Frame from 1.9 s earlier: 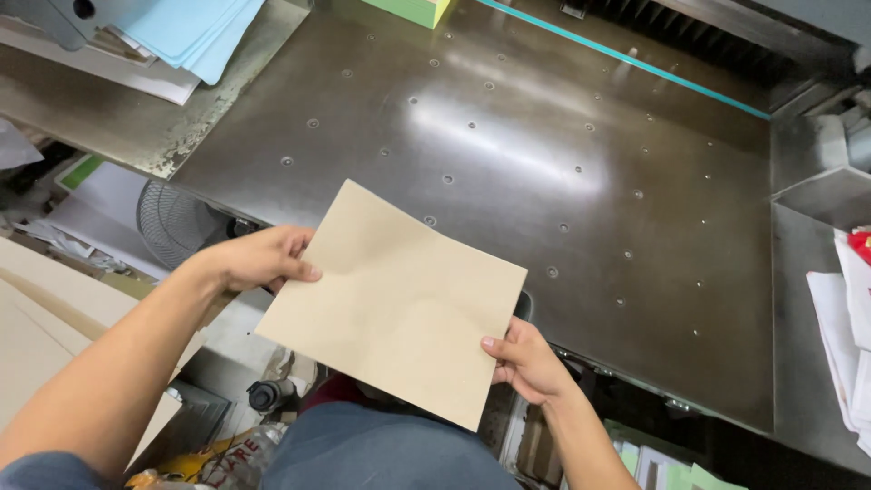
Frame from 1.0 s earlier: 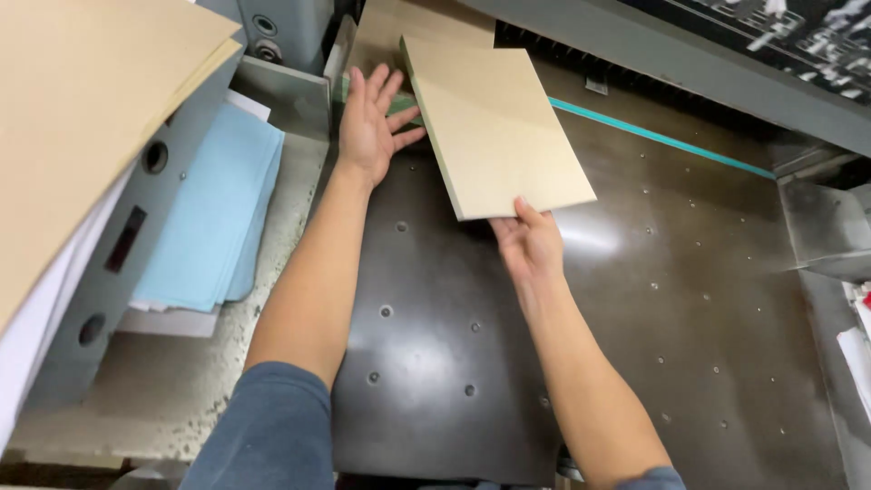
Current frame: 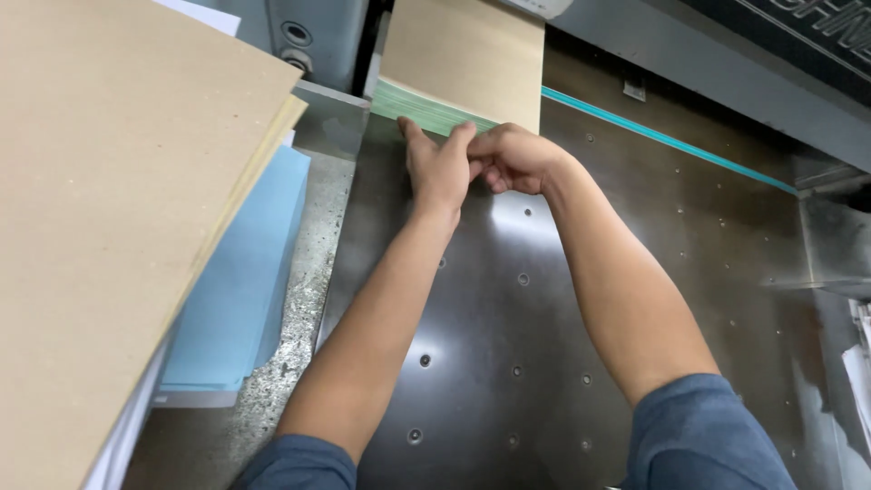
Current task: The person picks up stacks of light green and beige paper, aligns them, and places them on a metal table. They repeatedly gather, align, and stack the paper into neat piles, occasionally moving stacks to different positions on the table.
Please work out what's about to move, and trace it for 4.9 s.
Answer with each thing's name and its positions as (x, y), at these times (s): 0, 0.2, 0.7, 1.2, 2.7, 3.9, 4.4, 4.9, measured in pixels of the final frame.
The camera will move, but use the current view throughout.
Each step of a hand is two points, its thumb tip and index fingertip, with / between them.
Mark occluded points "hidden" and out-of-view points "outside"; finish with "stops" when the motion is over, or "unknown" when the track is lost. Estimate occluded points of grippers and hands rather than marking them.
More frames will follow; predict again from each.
thick green paper stack with beige cover: (460, 65) (462, 60) (445, 84) (448, 75) (551, 139) (667, 169) (671, 138) (673, 152)
left hand: (461, 118)/(401, 113) (457, 67)/(405, 84) (476, 138)/(397, 105) (478, 135)/(397, 101) (492, 141)/(471, 128) (496, 214)/(507, 211) (508, 215)/(514, 210) (523, 228)/(509, 201)
right hand: (471, 141)/(466, 157) (476, 162)/(464, 157) (528, 105)/(513, 130) (533, 65)/(514, 88) (633, 191)/(616, 194) (644, 222)/(635, 220) (619, 161)/(602, 168) (706, 231)/(682, 239)

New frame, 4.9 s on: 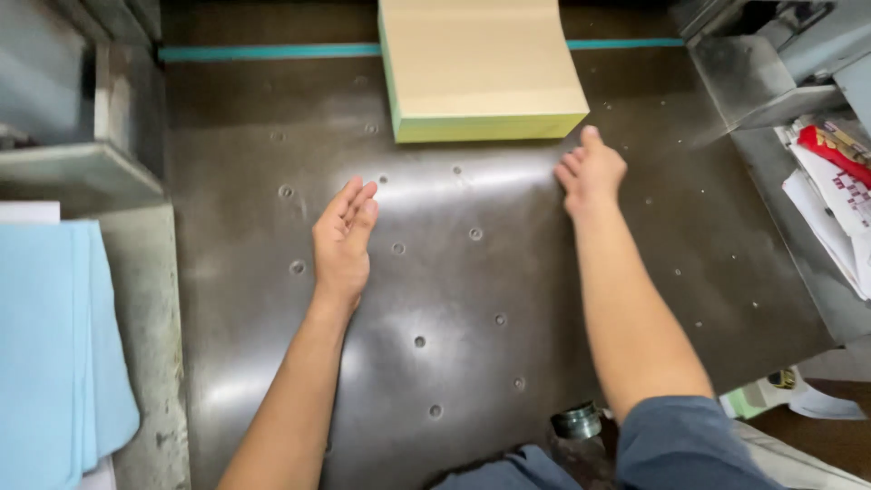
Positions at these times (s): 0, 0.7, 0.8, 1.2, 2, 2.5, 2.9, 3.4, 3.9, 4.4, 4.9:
thick green paper stack with beige cover: (479, 65) (450, 67) (452, 62) (457, 63) (467, 66) (486, 87) (556, 209) (527, 195) (511, 306) (486, 318) (270, 93)
left hand: (367, 200)/(357, 178) (371, 102)/(372, 98) (372, 103)/(372, 95) (382, 91)/(374, 77) (385, 90)/(378, 73) (402, 153)/(374, 134) (468, 265)/(404, 267) (438, 226)/(412, 227) (434, 376)/(394, 335) (421, 412)/(382, 361) (266, 169)/(241, 165)
right hand: (584, 124)/(574, 140) (539, 91)/(534, 88) (539, 92)/(533, 90) (547, 86)/(540, 86) (556, 81)/(558, 92) (560, 86)/(559, 92) (585, 147)/(567, 155) (571, 211)/(560, 218) (606, 380)/(584, 378) (591, 398)/(577, 383) (424, 145)/(410, 154)

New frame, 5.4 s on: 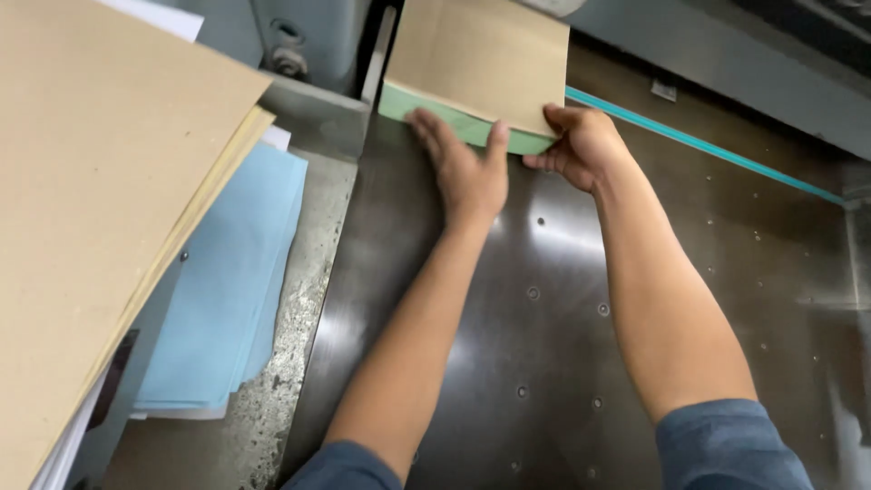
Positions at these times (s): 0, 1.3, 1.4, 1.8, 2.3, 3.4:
thick green paper stack with beige cover: (476, 71) (471, 58) (473, 59) (479, 67) (600, 176) (759, 187)
left hand: (503, 126)/(417, 111) (495, 119)/(402, 112) (497, 120)/(407, 111) (459, 117)/(381, 112) (514, 222)/(485, 202) (615, 173)/(595, 165)
right hand: (552, 107)/(532, 112) (557, 107)/(538, 113) (556, 108)/(537, 115) (543, 103)/(527, 105) (647, 220)/(628, 221) (714, 189)/(698, 194)

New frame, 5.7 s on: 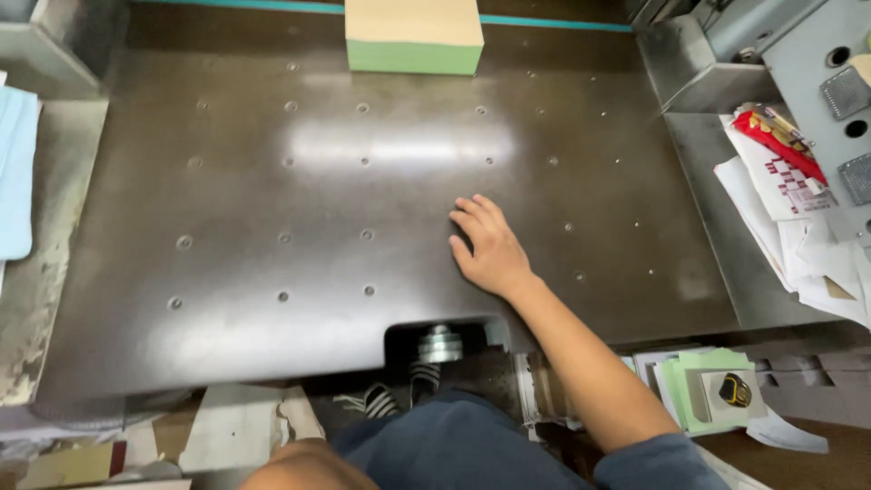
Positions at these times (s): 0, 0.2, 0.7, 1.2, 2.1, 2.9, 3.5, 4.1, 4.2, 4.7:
thick green paper stack with beige cover: (414, 33) (414, 33) (414, 33) (430, 46) (419, 31) stops
right hand: (453, 246)/(453, 221) (459, 246)/(460, 226) (488, 112)/(469, 143) (476, 62)/(453, 60) (531, 242)/(548, 202) (678, 351)/(641, 318) (677, 346)/(633, 312) (595, 206)/(570, 195) (525, 140)/(499, 149) (469, 44)/(445, 43)

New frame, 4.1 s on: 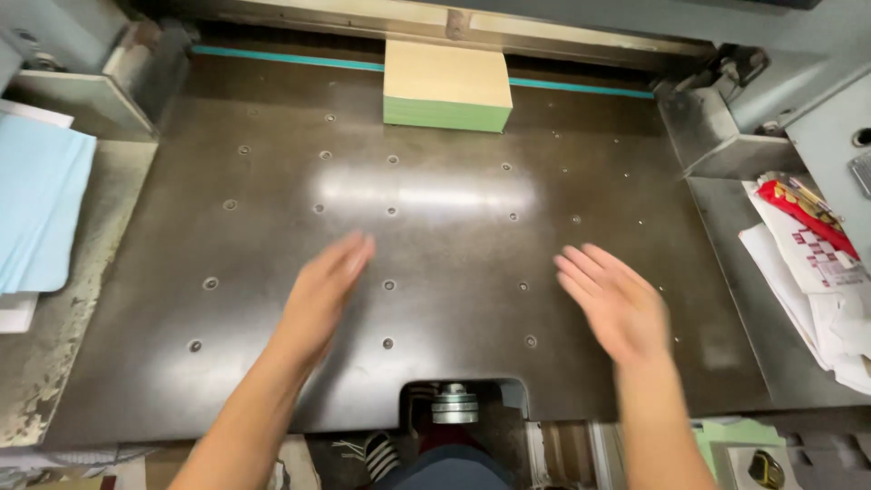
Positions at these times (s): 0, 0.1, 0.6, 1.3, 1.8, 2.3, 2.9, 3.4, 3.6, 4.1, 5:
thick green paper stack with beige cover: (446, 86) (446, 86) (446, 89) (450, 104) stops
left hand: (354, 263)/(367, 254) (401, 157)/(400, 172) (403, 79)/(413, 78) (124, 449)/(147, 419) (165, 449)/(220, 379) (186, 429)/(222, 372) (180, 429)/(216, 377) (180, 433)/(215, 383) (181, 434)/(217, 382) (179, 435)/(230, 380) (399, 113)/(382, 104)
right hand: (621, 267)/(593, 253) (548, 194)/(521, 201) (495, 100)/(472, 97) (756, 451)/(740, 468) (694, 418)/(649, 377) (686, 406)/(652, 365) (685, 406)/(656, 371) (685, 408)/(659, 372) (686, 408)/(662, 369) (693, 421)/(654, 382) (529, 120)/(526, 120)

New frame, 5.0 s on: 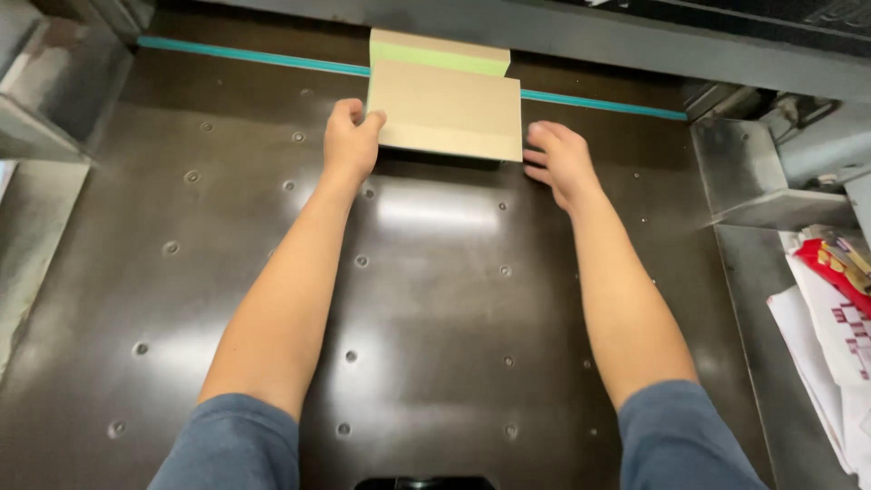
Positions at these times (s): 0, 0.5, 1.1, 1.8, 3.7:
thick green paper stack with beige cover: (445, 112) (310, 131) (236, 125) (236, 125) hidden
half-size green paper stack with beige cover: (440, 52) (440, 52) (440, 52) (457, 90) (326, 466)
left hand: (379, 119)/(360, 105) (239, 139)/(226, 121) (397, 64)/(370, 56) (396, 95)/(386, 86) (368, 304)/(371, 281)
right hand: (534, 136)/(532, 132) (379, 142)/(391, 139) (513, 77)/(510, 79) (505, 120)/(502, 129) (437, 415)/(431, 417)

